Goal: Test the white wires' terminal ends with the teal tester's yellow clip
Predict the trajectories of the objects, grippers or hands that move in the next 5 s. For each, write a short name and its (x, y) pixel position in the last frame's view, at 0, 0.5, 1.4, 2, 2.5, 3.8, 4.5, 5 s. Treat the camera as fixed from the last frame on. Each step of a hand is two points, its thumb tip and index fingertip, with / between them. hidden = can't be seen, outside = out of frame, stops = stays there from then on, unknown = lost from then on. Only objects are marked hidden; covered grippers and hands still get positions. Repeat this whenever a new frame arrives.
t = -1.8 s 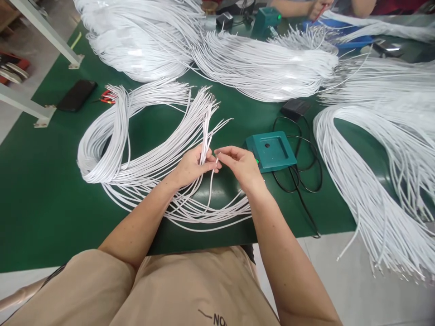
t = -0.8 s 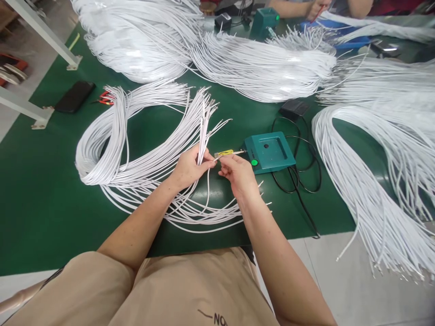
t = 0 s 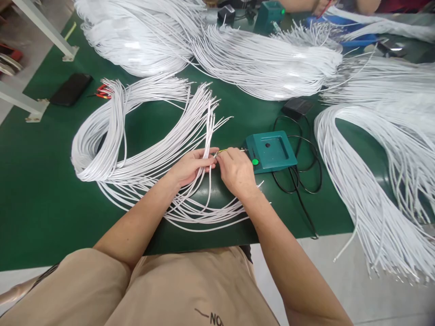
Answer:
bunch of white wires: (206, 154) (205, 152) (204, 154) (204, 153) (217, 162) (219, 174) (212, 165) (204, 158)
single white wire: hidden hidden hidden hidden hidden (222, 200) (219, 190) (213, 182)
left hand: (217, 160)/(220, 151) (217, 159)/(216, 147) (216, 162)/(214, 150) (215, 157)/(214, 151) (228, 173)/(225, 169) (233, 186)/(225, 179) (229, 175)/(214, 168) (221, 168)/(207, 162)
right hand: (220, 156)/(219, 160) (235, 152)/(230, 152) (245, 143)/(251, 128) (210, 197)/(208, 199) (224, 206)/(222, 211) (234, 224)/(225, 219) (245, 171)/(236, 165) (224, 155)/(222, 156)

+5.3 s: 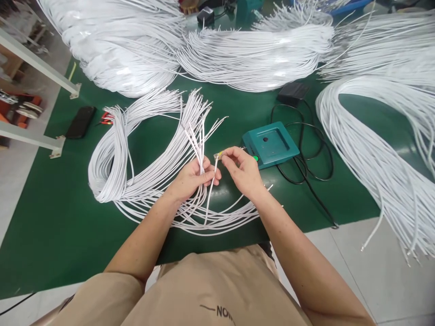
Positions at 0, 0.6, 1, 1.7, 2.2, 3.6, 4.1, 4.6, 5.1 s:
bunch of white wires: (201, 165) (199, 165) (196, 166) (196, 166) (200, 165) (202, 161) (195, 163) (189, 164) (190, 164)
single white wire: (211, 187) (208, 187) (204, 186) (204, 187) (208, 190) (214, 188) (232, 172) hidden hidden
left hand: (219, 172)/(205, 169) (215, 170)/(204, 169) (212, 168)/(200, 167) (213, 168)/(201, 168) (214, 168)/(215, 153) (216, 163)/(212, 154) (206, 161)/(208, 159) (205, 165)/(197, 165) (206, 167)/(195, 163)
right hand: (224, 157)/(221, 160) (214, 161)/(212, 162) (221, 158)/(211, 154) (221, 162)/(218, 168) (217, 160)/(217, 166) (243, 140)/(242, 127) (208, 200)/(209, 204) (206, 168)/(209, 178) (204, 160)/(204, 160)

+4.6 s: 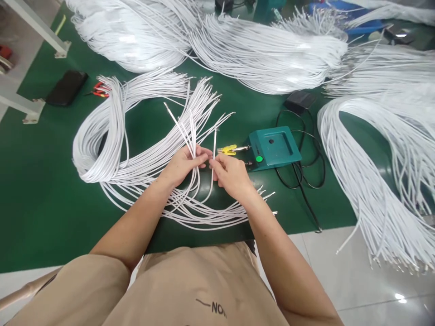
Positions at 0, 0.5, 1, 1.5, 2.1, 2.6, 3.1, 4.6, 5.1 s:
bunch of white wires: (194, 154) (194, 154) (196, 155) (197, 157) (197, 157) (204, 156) (204, 154) (202, 155) (192, 150)
yellow test clip: (228, 150) (228, 150) (228, 150) hidden hidden (222, 150) (225, 151) hidden (219, 151)
single white wire: (212, 174) (207, 179) (209, 179) (208, 181) (207, 182) (214, 181) (215, 179) hidden hidden
single white wire: hidden hidden hidden hidden hidden hidden hidden (217, 178) (207, 170)
left hand: (211, 157)/(201, 157) (211, 160)/(199, 154) (212, 161)/(201, 157) (212, 162)/(201, 160) (211, 161)/(205, 158) (216, 161)/(219, 149) (217, 156)/(217, 146) (212, 155)/(216, 153) (202, 145)/(206, 142)
right hand: (210, 161)/(212, 171) (210, 152)/(208, 153) (209, 150)/(209, 155) (212, 153)/(211, 153) (220, 148)/(215, 148) (226, 151)/(225, 152) (235, 150)/(232, 150) (218, 147)/(216, 151) (206, 168)/(212, 176)

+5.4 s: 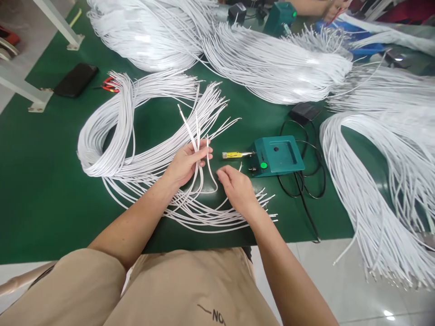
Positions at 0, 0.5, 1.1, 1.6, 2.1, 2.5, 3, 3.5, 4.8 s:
bunch of white wires: (197, 151) (202, 159) (201, 159) (202, 160) (205, 162) (208, 161) (210, 159) (211, 160) (207, 162)
single white wire: (210, 172) (219, 179) (215, 180) (215, 181) (216, 183) (217, 186) (224, 182) (223, 183) hidden
left hand: (212, 148)/(211, 143) (221, 163)/(210, 157) (221, 164)/(209, 158) (220, 163)/(218, 153) (221, 165)/(226, 152) (223, 164)/(225, 154) (226, 161)/(223, 149) (224, 164)/(223, 151) (218, 168)/(211, 165)
right hand: (220, 172)/(219, 180) (215, 155)/(221, 157) (220, 151)/(217, 153) (222, 153)/(224, 156) (228, 148)/(224, 155) (228, 157)/(224, 167) (242, 155)/(240, 155) (244, 153)/(240, 156) (222, 164)/(220, 173)

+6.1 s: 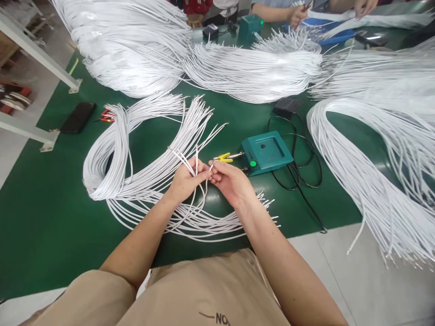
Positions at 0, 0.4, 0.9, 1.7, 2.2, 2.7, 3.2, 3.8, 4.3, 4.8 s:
bunch of white wires: (194, 173) (193, 172) (194, 173) (195, 172) (200, 165) (201, 167) (202, 168) (195, 167) (184, 163) (195, 169)
left hand: (212, 172)/(198, 172) (211, 172)/(198, 173) (210, 173)/(216, 160) (211, 172)/(214, 160) (215, 165)/(214, 154) (216, 166)/(212, 156) (216, 168)/(212, 159) (208, 168)/(209, 161) (196, 155)/(204, 154) (209, 167)/(202, 158)
right hand: (214, 161)/(211, 166) (212, 163)/(211, 163) (213, 167)/(220, 171) (211, 164)/(212, 171) (231, 158)/(231, 158) (233, 154)/(228, 157) (244, 145)/(244, 133) (199, 196)/(209, 193) (208, 185)/(211, 194) (205, 165)/(209, 166)

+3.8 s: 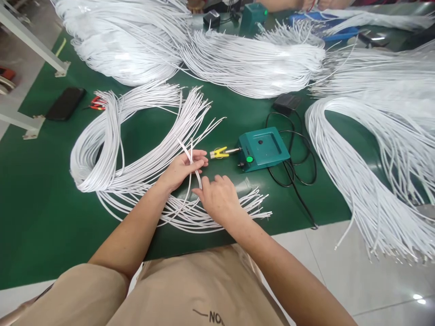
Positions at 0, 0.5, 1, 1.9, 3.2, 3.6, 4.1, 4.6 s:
bunch of white wires: (190, 160) (179, 156) (190, 162) (189, 162) (192, 162) (195, 161) (198, 162) (190, 163)
single white wire: hidden (202, 171) (203, 180) (201, 181) (201, 184) (208, 181) (211, 182) (207, 184)
left hand: (204, 162)/(205, 154) (192, 148)/(200, 147) (205, 161)/(198, 152) (204, 161)/(195, 161) (205, 163)/(207, 154) (210, 160)/(208, 150) (212, 161)/(209, 152) (207, 161)/(203, 152)
right hand: (194, 190)/(204, 188) (203, 179)/(207, 189) (201, 158)/(205, 160) (203, 154)/(202, 150) (208, 156)/(207, 163) (228, 152)/(223, 151) (226, 152)/(221, 151) (223, 149)/(221, 140)

